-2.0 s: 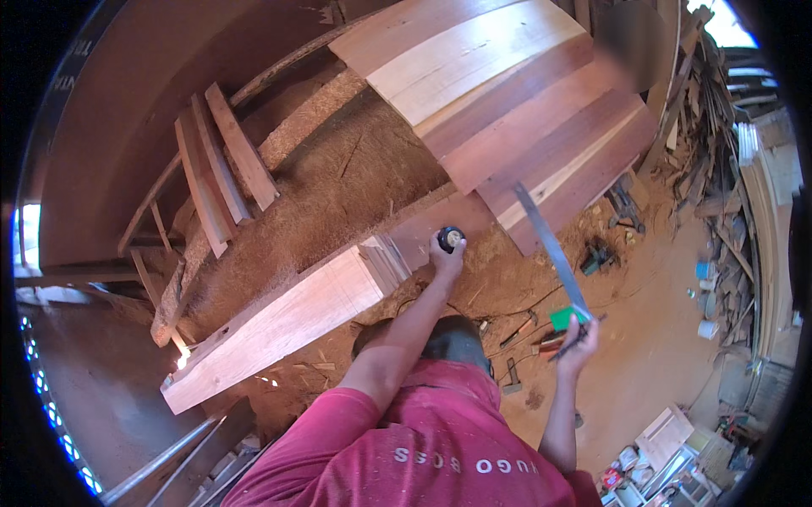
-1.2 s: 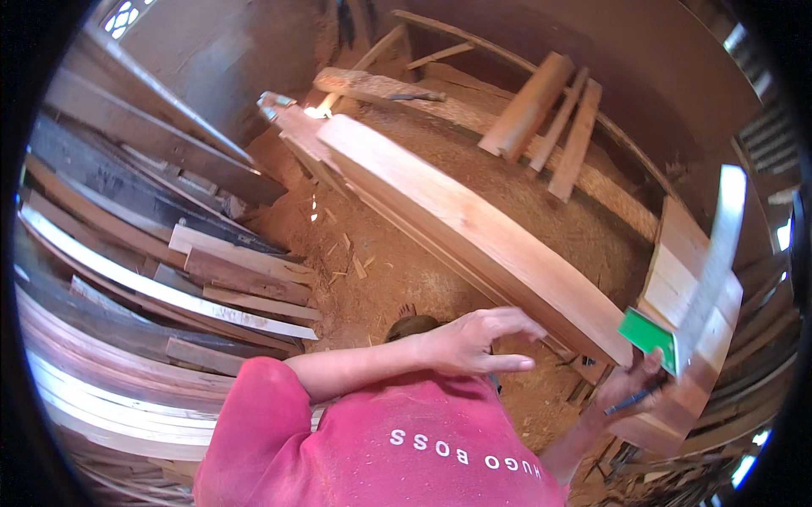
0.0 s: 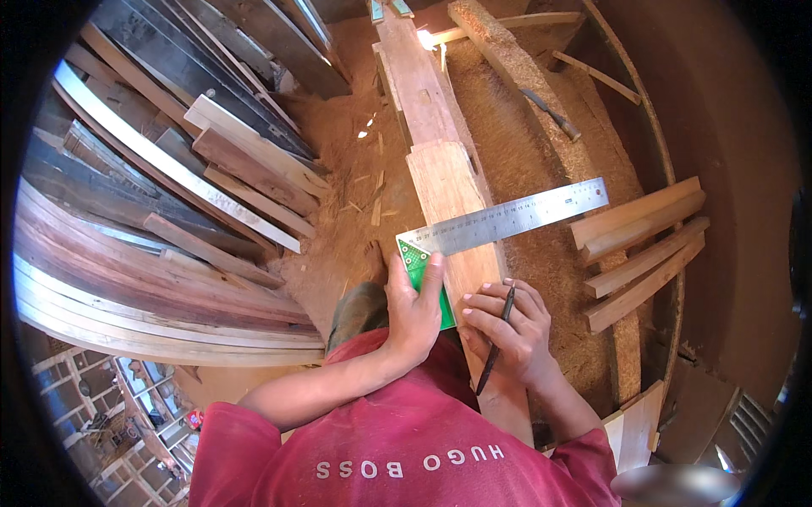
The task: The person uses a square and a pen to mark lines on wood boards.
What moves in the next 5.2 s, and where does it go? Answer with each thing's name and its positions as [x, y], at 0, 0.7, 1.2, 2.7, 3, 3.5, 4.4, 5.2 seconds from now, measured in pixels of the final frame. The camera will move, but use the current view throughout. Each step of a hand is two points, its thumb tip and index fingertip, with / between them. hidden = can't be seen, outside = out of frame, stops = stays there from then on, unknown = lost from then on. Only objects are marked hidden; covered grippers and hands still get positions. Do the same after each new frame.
black pen: [496, 338] [593, 239] [525, 174] [477, 182] [583, 181] [541, 248] [509, 161] [485, 156]
left hand: [437, 256]/[428, 250] [451, 266]/[426, 244] [453, 266]/[429, 241] [450, 267]/[429, 245] [454, 266]/[429, 244] [452, 252]/[429, 238] stops
right hand: [466, 326]/[469, 316] [588, 206]/[543, 228] [487, 176]/[495, 182] [446, 197]/[462, 201] [547, 165]/[553, 181] [534, 231]/[533, 237] [476, 151]/[489, 173] [447, 160]/[463, 174]

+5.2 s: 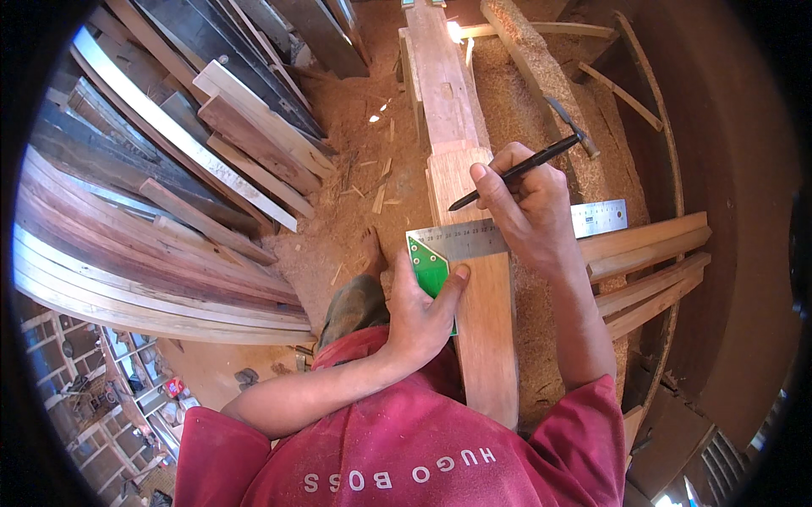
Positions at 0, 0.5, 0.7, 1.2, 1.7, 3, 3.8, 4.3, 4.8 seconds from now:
try square with green handle: [471, 238] [471, 239] [470, 239] [467, 241] [470, 239] [471, 202] stops
black pen: [516, 171] [530, 171] [530, 170] [503, 181] [563, 188] [548, 275] [542, 276] stops
left hand: [462, 266]/[437, 246] [462, 268]/[438, 249] [462, 269]/[438, 251] [460, 268]/[437, 246] [460, 269]/[438, 248] [459, 230]/[437, 210] [459, 234]/[437, 210] stops
right hand: [476, 169]/[490, 186] [492, 161]/[504, 182] [493, 160]/[505, 182] [464, 184]/[482, 197] [523, 184]/[542, 200] [542, 255]/[541, 270] [529, 258]/[528, 273] stops

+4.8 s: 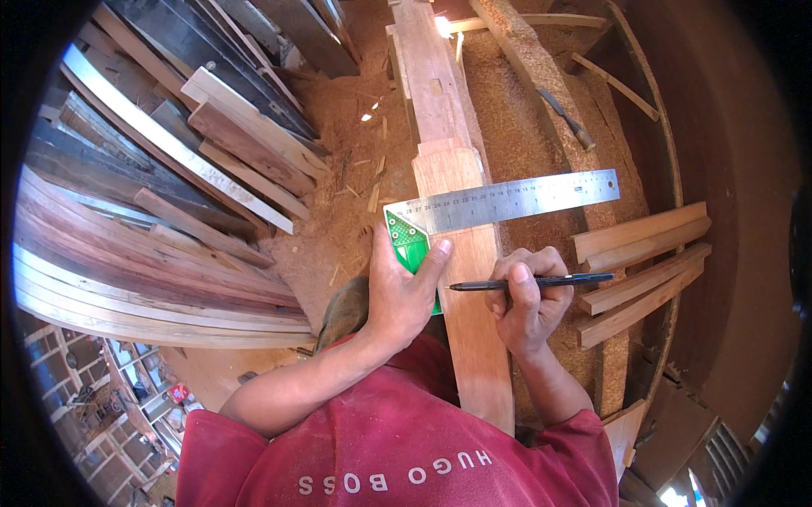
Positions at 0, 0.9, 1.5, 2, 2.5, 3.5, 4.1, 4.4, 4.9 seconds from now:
try square with green handle: [459, 209] [446, 214] [445, 213] [453, 207] [174, 165] [259, 264] [308, 224] [281, 239] [268, 243]
black pen: [532, 281] [480, 151] [471, 143] [647, 155] [746, 351] [481, 194] [516, 210] stops
left hand: [446, 242]/[422, 218] [447, 243]/[418, 222] [446, 240]/[419, 221] [445, 237]/[422, 219] [180, 180]/[188, 177] [264, 266]/[261, 266] [314, 235]/[308, 245] [289, 248]/[286, 245] [276, 253]/[270, 248]
right hand: [516, 266]/[517, 278] [442, 157]/[459, 169] [431, 153]/[453, 164] [619, 131]/[614, 158] [744, 326]/[730, 312] [457, 206]/[500, 202] [469, 248]/[539, 229] [465, 248]/[530, 229] [465, 248]/[528, 231]

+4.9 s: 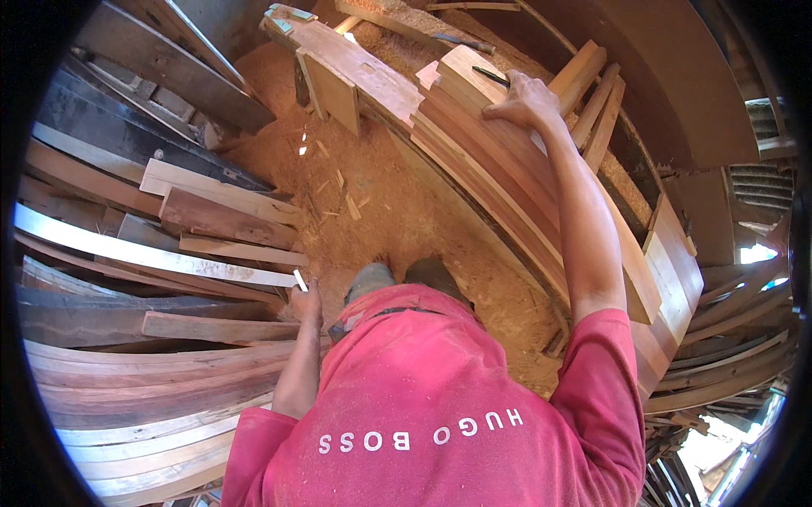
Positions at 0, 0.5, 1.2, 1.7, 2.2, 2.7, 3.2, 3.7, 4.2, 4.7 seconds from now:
try square with green handle: [302, 279] [299, 283] [490, 262] [638, 329] [638, 317] [692, 203] [686, 157] [682, 146] outside [343, 112]
black pen: [495, 77] [491, 77] [566, 331] [576, 384] [584, 374] [646, 323] [642, 291] [636, 263] [639, 296] hidden
left hand: [315, 280]/[306, 284] [313, 282]/[305, 287] [481, 266]/[472, 249] [634, 325]/[643, 309] [639, 310]/[648, 298] [696, 205]/[686, 203] [667, 169]/[659, 165] [665, 162]/[659, 152] outside [348, 103]/[349, 98]
right hand: [487, 115]/[510, 88] [484, 114]/[508, 88] [569, 319]/[560, 319] [584, 371]/[578, 368] [592, 363]/[586, 360] [647, 327]/[640, 310] [634, 277]/[641, 275] [631, 269]/[631, 263] [638, 300]/[632, 286] [615, 295]/[607, 285]

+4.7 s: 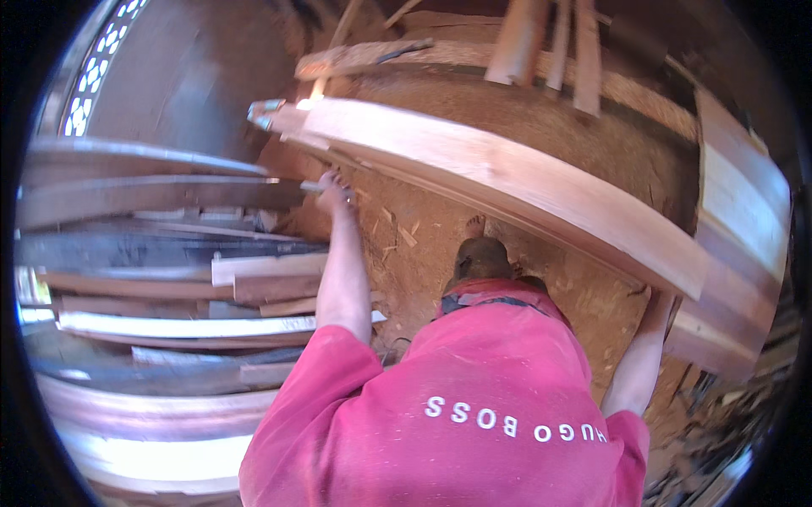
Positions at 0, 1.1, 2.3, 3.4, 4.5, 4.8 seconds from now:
try square with green handle: [304, 186] [327, 151] [318, 157] [310, 165] [292, 154] [298, 154]
black pen: hidden hidden [657, 281] [683, 298] [637, 287] [634, 287]
stack of long wooden boards: [507, 184] [499, 165] [506, 162] [522, 194] [514, 176] [517, 178]
left hand: [302, 178]/[304, 172] [348, 154]/[348, 145] [342, 149]/[339, 138] [303, 147]/[314, 139] [298, 139]/[308, 133] [303, 139]/[310, 132]
right hand: [666, 244]/[654, 236] [675, 257]/[668, 249] [665, 272]/[662, 264] [682, 286]/[678, 270] [637, 277]/[648, 275] [637, 283]/[646, 279]

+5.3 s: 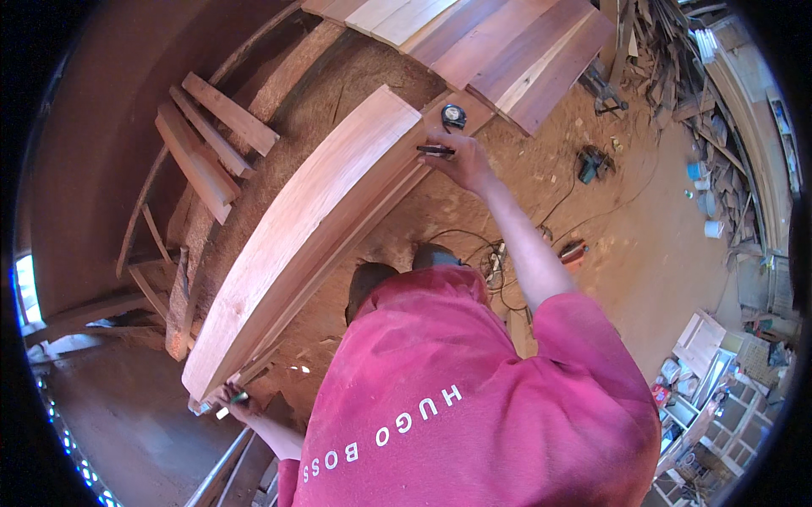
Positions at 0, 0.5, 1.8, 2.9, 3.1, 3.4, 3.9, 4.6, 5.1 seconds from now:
try square with green handle: [228, 406] [144, 369] [220, 252] [400, 158] [406, 143] stops
black pen: [435, 150] [509, 132] [391, 63] [506, 237] [506, 249] [498, 234] [495, 233] stops
stack of long wooden boards: [298, 241] [316, 228] stops
left hand: [216, 397]/[215, 387] [171, 361]/[179, 378] [263, 310]/[235, 268] [382, 183]/[352, 162] [388, 161]/[372, 139] [390, 155]/[375, 121] [382, 158]/[370, 127] stops
right hand: [424, 159]/[428, 136] [475, 118]/[476, 109] [389, 62]/[380, 52] [502, 238]/[501, 247] [500, 251]/[501, 258] [494, 238]/[495, 245] [490, 236]/[492, 243] stops

